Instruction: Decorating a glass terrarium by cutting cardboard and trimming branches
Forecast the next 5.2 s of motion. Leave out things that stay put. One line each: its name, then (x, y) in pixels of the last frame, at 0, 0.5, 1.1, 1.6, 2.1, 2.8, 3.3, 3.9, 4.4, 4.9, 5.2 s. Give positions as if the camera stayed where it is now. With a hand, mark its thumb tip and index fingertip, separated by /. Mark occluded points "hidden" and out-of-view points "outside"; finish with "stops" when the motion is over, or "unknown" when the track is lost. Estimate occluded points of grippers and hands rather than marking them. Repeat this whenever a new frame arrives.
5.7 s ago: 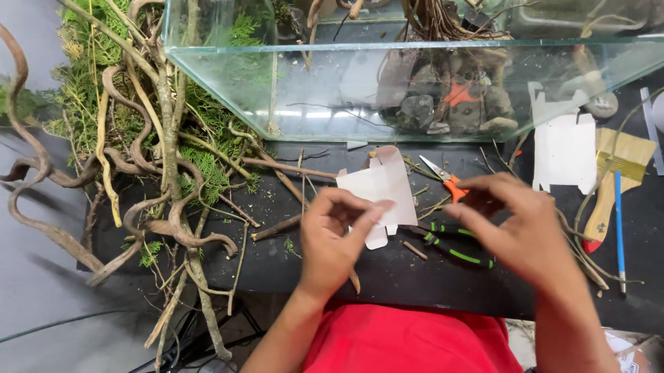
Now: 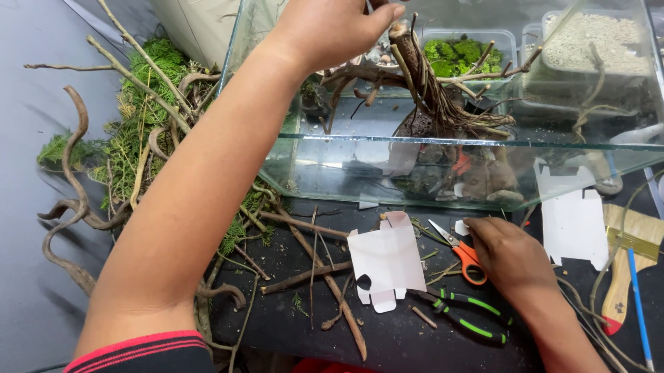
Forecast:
flattened white cardboard box with a round notch: (386, 259) (386, 259) (386, 259) (386, 259) (374, 253) (341, 242) (343, 245) (353, 253) (338, 250) stops
thin twig: hidden hidden (478, 282) (478, 282) (478, 282) (478, 282) (503, 300) (492, 267) (405, 284) (360, 294) (349, 301)
right hand: (473, 237)/(466, 219) (481, 232)/(477, 216) (463, 332)/(471, 298) (456, 331)/(461, 297) (473, 341)/(475, 307) (503, 280)/(501, 265) (539, 306)/(532, 290) (522, 270)/(538, 269) (444, 277)/(458, 272) (425, 285)/(420, 270) (429, 289)/(426, 276)

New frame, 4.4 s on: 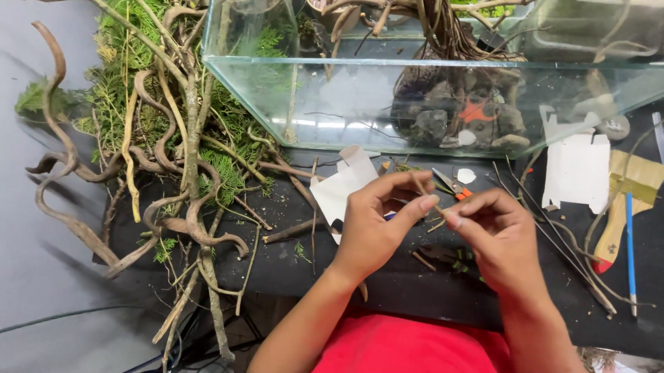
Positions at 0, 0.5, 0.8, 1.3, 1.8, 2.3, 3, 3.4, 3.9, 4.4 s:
green and black pliers: (460, 259) (460, 259) (460, 259) (460, 259) (460, 259) (460, 259) (460, 259) (460, 259) (463, 262) (494, 234)
thin twig: (430, 198) (380, 211) (369, 218) (313, 230) (374, 243) (386, 238) (335, 203) (357, 193) (386, 189) (412, 216)
left hand: (433, 201)/(429, 180) (418, 208)/(423, 188) (420, 217)/(427, 198) (417, 215)/(406, 209) (434, 236)/(430, 228) (430, 226)/(432, 216) (367, 197)/(344, 162) (374, 191)/(364, 180) (385, 189)/(382, 166) (418, 218)/(422, 181)
right hand: (450, 220)/(464, 214) (430, 228)/(425, 214) (434, 233)/(431, 220) (450, 236)/(457, 213) (461, 242)/(456, 230) (456, 244)/(452, 232) (461, 295)/(471, 253) (466, 283)/(474, 249) (468, 281)/(474, 247) (492, 253)/(483, 220)

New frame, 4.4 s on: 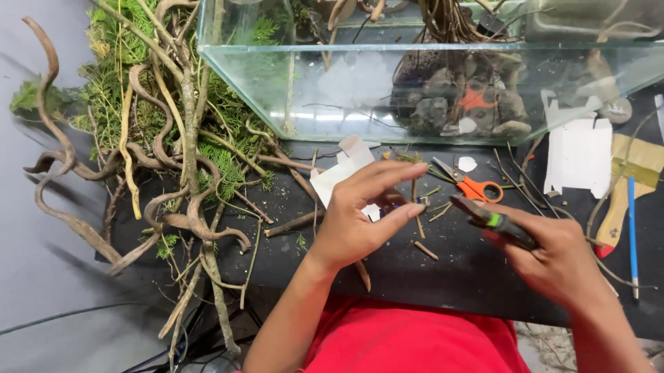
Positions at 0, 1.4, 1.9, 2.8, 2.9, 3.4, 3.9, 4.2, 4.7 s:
green and black pliers: (496, 222) (469, 223) (468, 224) (467, 227) (469, 222) (469, 218) (470, 227) stops
thin twig: (416, 202) (429, 217) stops
left hand: (419, 207)/(423, 169) (429, 228)/(448, 192) (432, 232)/(448, 197) (429, 231)/(448, 197) (430, 231)/(447, 197) (429, 231)/(438, 158) (432, 238)/(450, 202) (431, 239)/(449, 205) (425, 234)/(443, 196)
right hand: (494, 240)/(484, 207) (478, 240)/(469, 199) (475, 244)/(459, 200) (475, 245)/(473, 224) (476, 243)/(474, 222) (481, 239)/(478, 210) (469, 255)/(466, 212) (469, 254)/(470, 211) (467, 257)/(473, 214)

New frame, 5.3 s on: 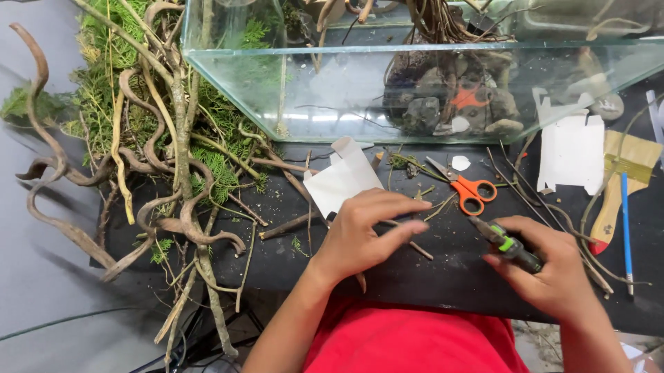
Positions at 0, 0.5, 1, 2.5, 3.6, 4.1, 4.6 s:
green and black pliers: (503, 242) (479, 217) (450, 214) (450, 221) (447, 220) (446, 218) (458, 221)
thin twig: (420, 210) (416, 187) (421, 186) (430, 196) (433, 195) (430, 193) (426, 193)
left hand: (425, 230)/(429, 207) (423, 207)/(413, 180) (426, 205)/(415, 178) (431, 212)/(426, 192) (432, 210)/(426, 190) (429, 209)/(422, 188) (428, 211)/(420, 193)
right hand: (490, 260)/(492, 232) (461, 231)/(456, 206) (437, 236)/(438, 194) (439, 239)/(442, 207) (447, 241)/(438, 213) (446, 236)/(436, 215) (448, 240)/(440, 222)

